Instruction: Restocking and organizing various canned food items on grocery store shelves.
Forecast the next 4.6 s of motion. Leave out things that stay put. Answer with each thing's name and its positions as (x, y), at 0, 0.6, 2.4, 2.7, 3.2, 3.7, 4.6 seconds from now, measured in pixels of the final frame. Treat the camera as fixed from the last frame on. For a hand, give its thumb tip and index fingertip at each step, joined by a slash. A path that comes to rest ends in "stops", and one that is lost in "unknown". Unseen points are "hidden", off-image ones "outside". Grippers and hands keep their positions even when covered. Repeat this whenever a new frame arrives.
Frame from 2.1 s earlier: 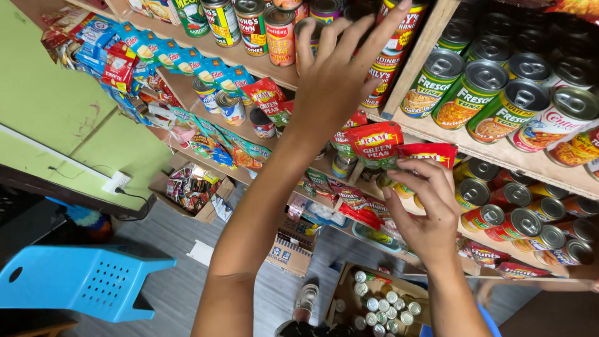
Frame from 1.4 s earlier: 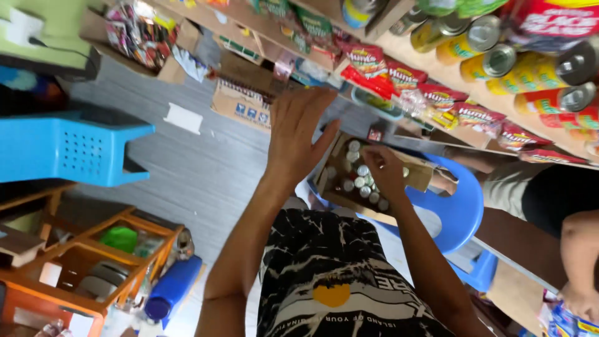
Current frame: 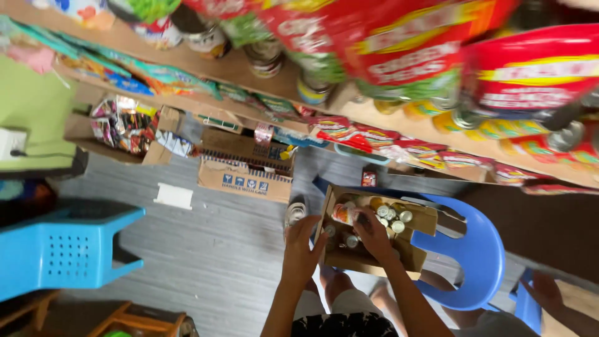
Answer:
white and orange tuna can: (344, 213) (409, 271) hidden hidden hidden hidden hidden
left hand: (324, 234)/(319, 218) (410, 318)/(396, 265) outside outside outside outside (362, 293)/(358, 271)
right hand: (356, 223)/(359, 209) (414, 275)/(428, 236) unknown

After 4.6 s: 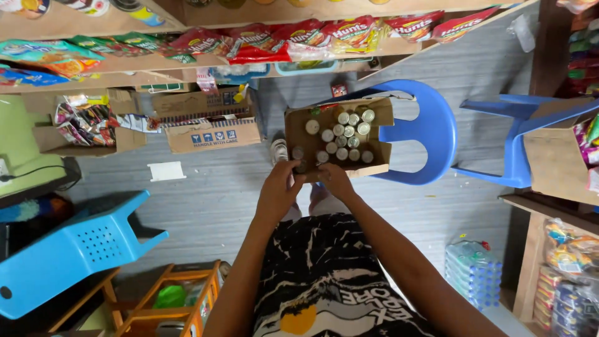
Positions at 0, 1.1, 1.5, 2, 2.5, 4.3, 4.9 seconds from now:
white tuna can with orange picture: (298, 154) (296, 141) (307, 165) (349, 296) outside hidden hidden
left hand: (304, 180)/(299, 164) (278, 190)/(274, 177) (296, 188)/(293, 165) (339, 214)/(325, 187) (366, 310)/(351, 261) unknown
right hand: (319, 177)/(320, 167) (298, 155)/(302, 141) (327, 178)/(324, 154) (336, 200)/(353, 167) (357, 254)/(395, 210) (362, 228)/(369, 203) (343, 207)/(347, 185)

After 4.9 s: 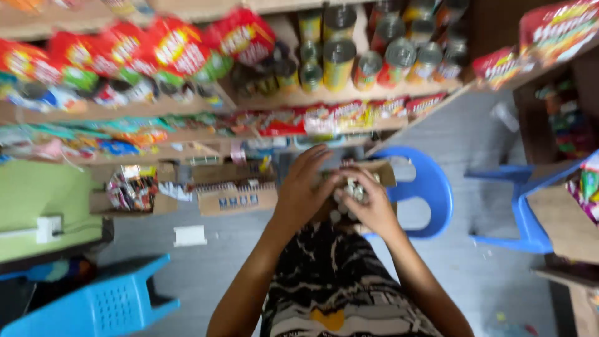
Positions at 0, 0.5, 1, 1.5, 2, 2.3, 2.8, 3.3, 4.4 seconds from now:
white and red Century tuna can: hidden hidden hidden hidden (308, 210) (313, 198) (319, 196) (327, 190) outside
left hand: (335, 179)/(330, 153) (316, 209)/(311, 195) (305, 211)/(299, 201) (295, 229)/(289, 219) (298, 227)/(293, 219) (299, 203)/(294, 192) (300, 201)/(299, 191) (302, 196)/(307, 193) outside
right hand: (339, 194)/(341, 174) (338, 211)/(340, 201) (313, 220)/(310, 213) (311, 232)/(308, 224) (314, 219)/(314, 217) (326, 209)/(322, 206) (327, 208)/(333, 176) (330, 201)/(332, 177) (359, 222)/(367, 196)

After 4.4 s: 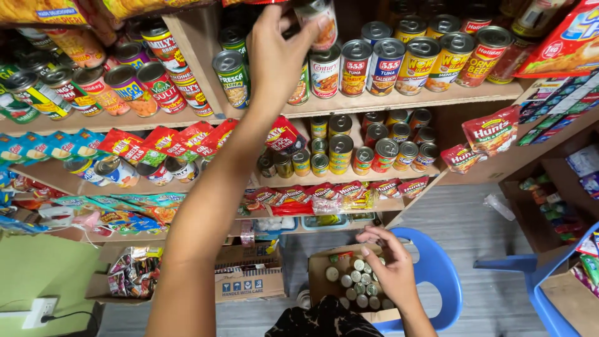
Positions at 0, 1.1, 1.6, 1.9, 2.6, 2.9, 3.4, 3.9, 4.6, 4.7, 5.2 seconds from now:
white and red Century tuna can: (318, 22) (324, 6) hidden hidden hidden hidden hidden hidden hidden hidden hidden
short yellow can: (332, 273) (332, 273) (332, 273) (332, 273) (332, 273) (332, 273) (315, 270) (323, 271) (340, 272) (341, 269) (345, 253)
left hand: (322, 19)/outside outside (352, 201)/(345, 170) (333, 253)/(327, 235) (329, 262)/(325, 247) (332, 267)/(329, 254) (318, 261)/(325, 248) (323, 264)/(322, 258) (341, 255)/(335, 249) (341, 253)/(336, 246) (338, 253)/(338, 233)
right hand: (363, 252)/(368, 229) (357, 252)/(358, 233) (360, 249)/(360, 231) (360, 248)/(360, 234) (344, 263)/(346, 255) (344, 270)/(346, 262) (341, 282)/(343, 272) (345, 281)/(348, 272) (341, 272)/(344, 248) (342, 269)/(347, 244) (349, 258)/(352, 235)

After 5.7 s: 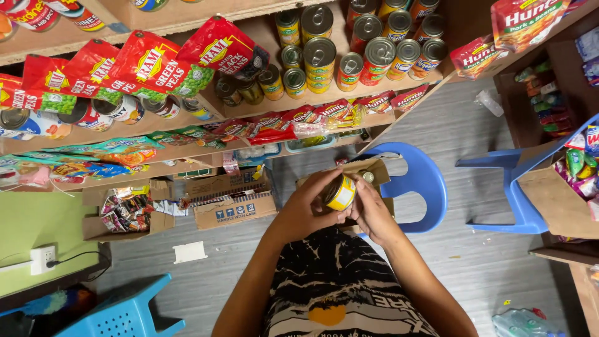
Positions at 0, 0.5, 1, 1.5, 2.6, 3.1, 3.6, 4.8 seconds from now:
short yellow can: (340, 192) (335, 183) (330, 171) (319, 32) (313, 25) stops
left hand: (341, 217)/(339, 168) (339, 205)/(325, 166) (336, 187)/(333, 150) (325, 50)/(315, 20) (316, 38)/(314, 22) (321, 64)/(313, 26) (331, 207)/(327, 192) (306, 234)/(301, 224)
right hand: (360, 181)/(339, 182) (355, 176)/(332, 183) (358, 171)/(330, 193) (357, 183)/(343, 173) (358, 192)/(348, 180) (360, 188)/(351, 177) (358, 201)/(358, 195) (319, 200)/(321, 191)

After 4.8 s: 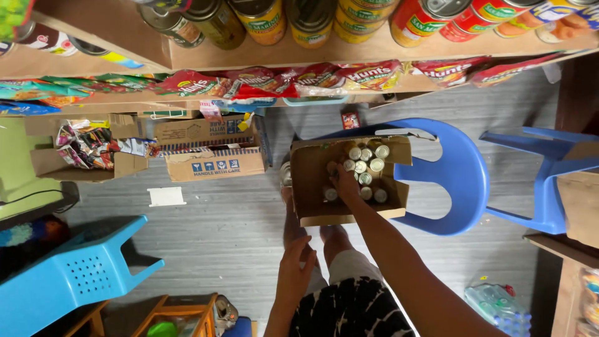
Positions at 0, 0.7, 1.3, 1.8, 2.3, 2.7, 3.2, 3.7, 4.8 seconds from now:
green Fresca tuna can: (333, 169) (359, 234) (378, 293) (346, 298) outside hidden hidden hidden hidden
left hand: (314, 253)/(309, 237) (346, 236)/(346, 216) (366, 308)/(356, 255) outside/(326, 298) outside outside outside outside outside
right hand: (330, 180)/(334, 169) (380, 248)/(396, 208) (382, 282)/(383, 247) (345, 308)/(349, 262) outside unknown

